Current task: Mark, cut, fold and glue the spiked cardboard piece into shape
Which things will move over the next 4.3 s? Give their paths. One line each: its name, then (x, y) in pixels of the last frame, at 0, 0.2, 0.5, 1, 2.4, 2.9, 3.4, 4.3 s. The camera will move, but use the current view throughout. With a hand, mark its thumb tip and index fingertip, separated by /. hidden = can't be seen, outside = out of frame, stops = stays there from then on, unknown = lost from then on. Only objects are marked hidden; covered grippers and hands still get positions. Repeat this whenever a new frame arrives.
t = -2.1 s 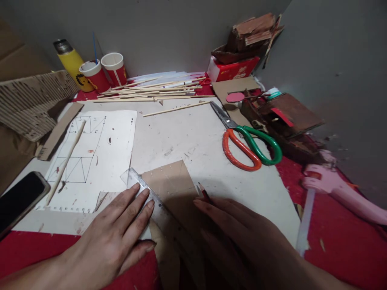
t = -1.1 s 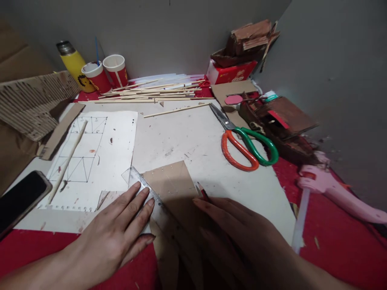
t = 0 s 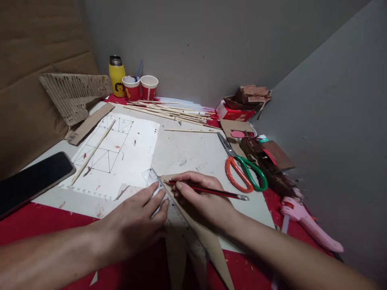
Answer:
clear plastic ruler: (175, 215) (175, 214) (175, 214) (174, 214) (174, 215) (172, 215) (171, 213) (116, 158)
red pencil: (209, 190) (199, 184) (195, 182) (197, 182) (220, 210) (239, 222) (244, 231) (252, 235)
left hand: (165, 225)/(168, 203) (166, 226)/(168, 203) (166, 228)/(169, 202) (167, 228)/(169, 202) (168, 226)/(171, 204) (154, 216)/(163, 197) (144, 207)/(149, 197) (150, 191)/(144, 192)
right hand: (176, 183)/(169, 183) (171, 180)/(164, 181) (170, 179)/(165, 181) (172, 180)/(167, 184) (188, 202)/(185, 214) (210, 201)/(197, 201) (209, 203)/(199, 197) (211, 196)/(201, 189)

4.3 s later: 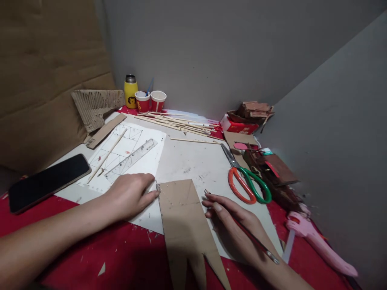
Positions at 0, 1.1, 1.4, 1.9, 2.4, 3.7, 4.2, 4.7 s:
spiked cardboard piece: (184, 224) (185, 239) (156, 219) (156, 221) (158, 224) (160, 227) (191, 184) (198, 140)
red pencil: (242, 227) (284, 258) (227, 226) (193, 198) (161, 172) (161, 172) hidden hidden
orange and green scissors: (240, 172) (240, 172) (240, 172) (238, 167) (236, 173) (255, 230) (290, 243) (259, 239)
left hand: (156, 193)/(151, 194) (194, 244)/(188, 221) (162, 193)/(163, 190) (164, 200)/(165, 193) (164, 200)/(166, 193) (154, 178)/(163, 187) (217, 251)/(208, 233) (238, 223)/(206, 215)
right hand: (213, 201)/(204, 195) (208, 199)/(201, 194) (202, 187)/(202, 176) (232, 179)/(234, 171) (240, 179)/(241, 170) (222, 242)/(218, 228) (228, 241)/(220, 221) (241, 244)/(219, 229)

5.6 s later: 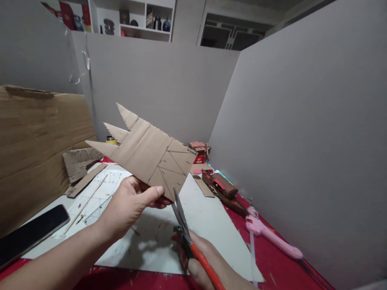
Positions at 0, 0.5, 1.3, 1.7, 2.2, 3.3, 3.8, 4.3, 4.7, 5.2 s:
spiked cardboard piece: (148, 154) (150, 158) (150, 159) (150, 160) (150, 160) (150, 159) (146, 160) (150, 165) (153, 165) (153, 164)
left hand: (168, 188)/(170, 190) (170, 193)/(173, 198) (170, 194)/(171, 200) (170, 193)/(171, 201) (170, 193)/(171, 200) (169, 194)/(171, 201) (164, 184)/(167, 200) (170, 190)/(169, 207) stops
right hand: (186, 263)/(173, 249) (184, 261)/(165, 243) (184, 257)/(175, 255) (186, 252)/(176, 256) (187, 252)/(184, 263) (187, 249)/(185, 272) (186, 252)/(183, 270) (187, 255)/(179, 265) (189, 253)/(183, 271) (188, 250)/(192, 278)

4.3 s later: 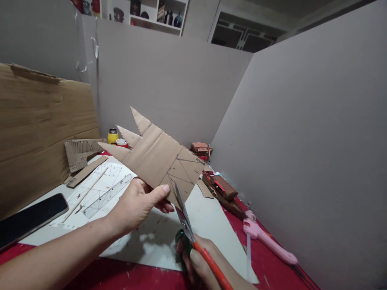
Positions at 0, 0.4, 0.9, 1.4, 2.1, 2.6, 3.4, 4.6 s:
spiked cardboard piece: (156, 160) (159, 159) (159, 159) (162, 162) (164, 161) (161, 164) stops
orange and green scissors: (192, 238) (194, 240) (194, 242) (193, 241) (197, 242) (196, 241) (199, 239) (202, 245)
left hand: (176, 186)/(173, 203) (177, 186)/(174, 200) (177, 186)/(173, 203) (179, 190)/(176, 212) (182, 192)/(177, 214) (177, 185)/(173, 209) (176, 185)/(179, 198) (177, 187)/(178, 207)
right hand: (189, 252)/(179, 261) (192, 250)/(183, 267) (192, 248)/(192, 274) (191, 254)/(180, 265) (192, 249)/(195, 276) (195, 250)/(186, 267) (202, 251)/(190, 267) (201, 253)/(197, 276)

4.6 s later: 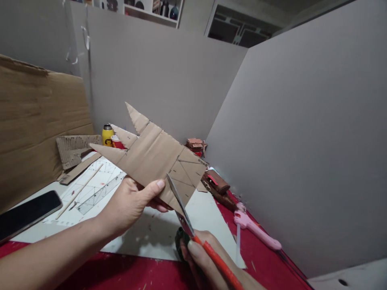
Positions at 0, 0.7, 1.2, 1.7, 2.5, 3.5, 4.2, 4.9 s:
spiked cardboard piece: (154, 160) (155, 163) (155, 163) (155, 161) (155, 166) (141, 145) (175, 173) (151, 140)
orange and green scissors: (193, 235) (191, 233) (193, 234) (193, 235) (193, 236) (227, 223) (238, 208) (210, 219)
left hand: (170, 180)/(171, 200) (171, 183)/(170, 209) (170, 183)/(171, 207) (170, 183)/(172, 207) (177, 186)/(178, 206) (145, 162)/(147, 161) (163, 191)/(161, 197) (160, 181)/(157, 184)
right hand: (192, 242)/(188, 264) (186, 240)/(184, 261) (192, 237)/(181, 260) (189, 244)/(179, 263) (187, 242)/(182, 266) (224, 230)/(194, 224) (198, 204)/(195, 200) (205, 222)/(184, 222)

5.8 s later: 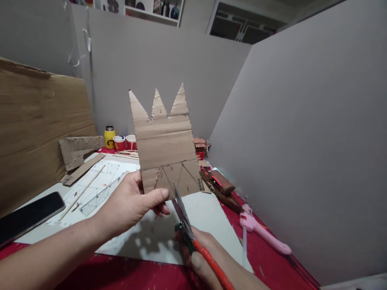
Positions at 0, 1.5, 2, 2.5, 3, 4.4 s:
spiked cardboard piece: (166, 147) (170, 149) (169, 149) (171, 154) (172, 155) (172, 161)
orange and green scissors: (192, 237) (196, 239) (195, 239) (194, 237) (197, 239) (198, 241)
left hand: (177, 191)/(171, 192) (179, 194)/(174, 198) (178, 194)/(173, 199) (179, 188)/(176, 201) (180, 188)/(179, 203) (172, 181)/(177, 178)
right hand: (185, 261)/(174, 252) (197, 251)/(191, 265) (191, 248)/(199, 270) (196, 253)/(193, 262) (197, 249)/(181, 257) (197, 256)/(199, 271)

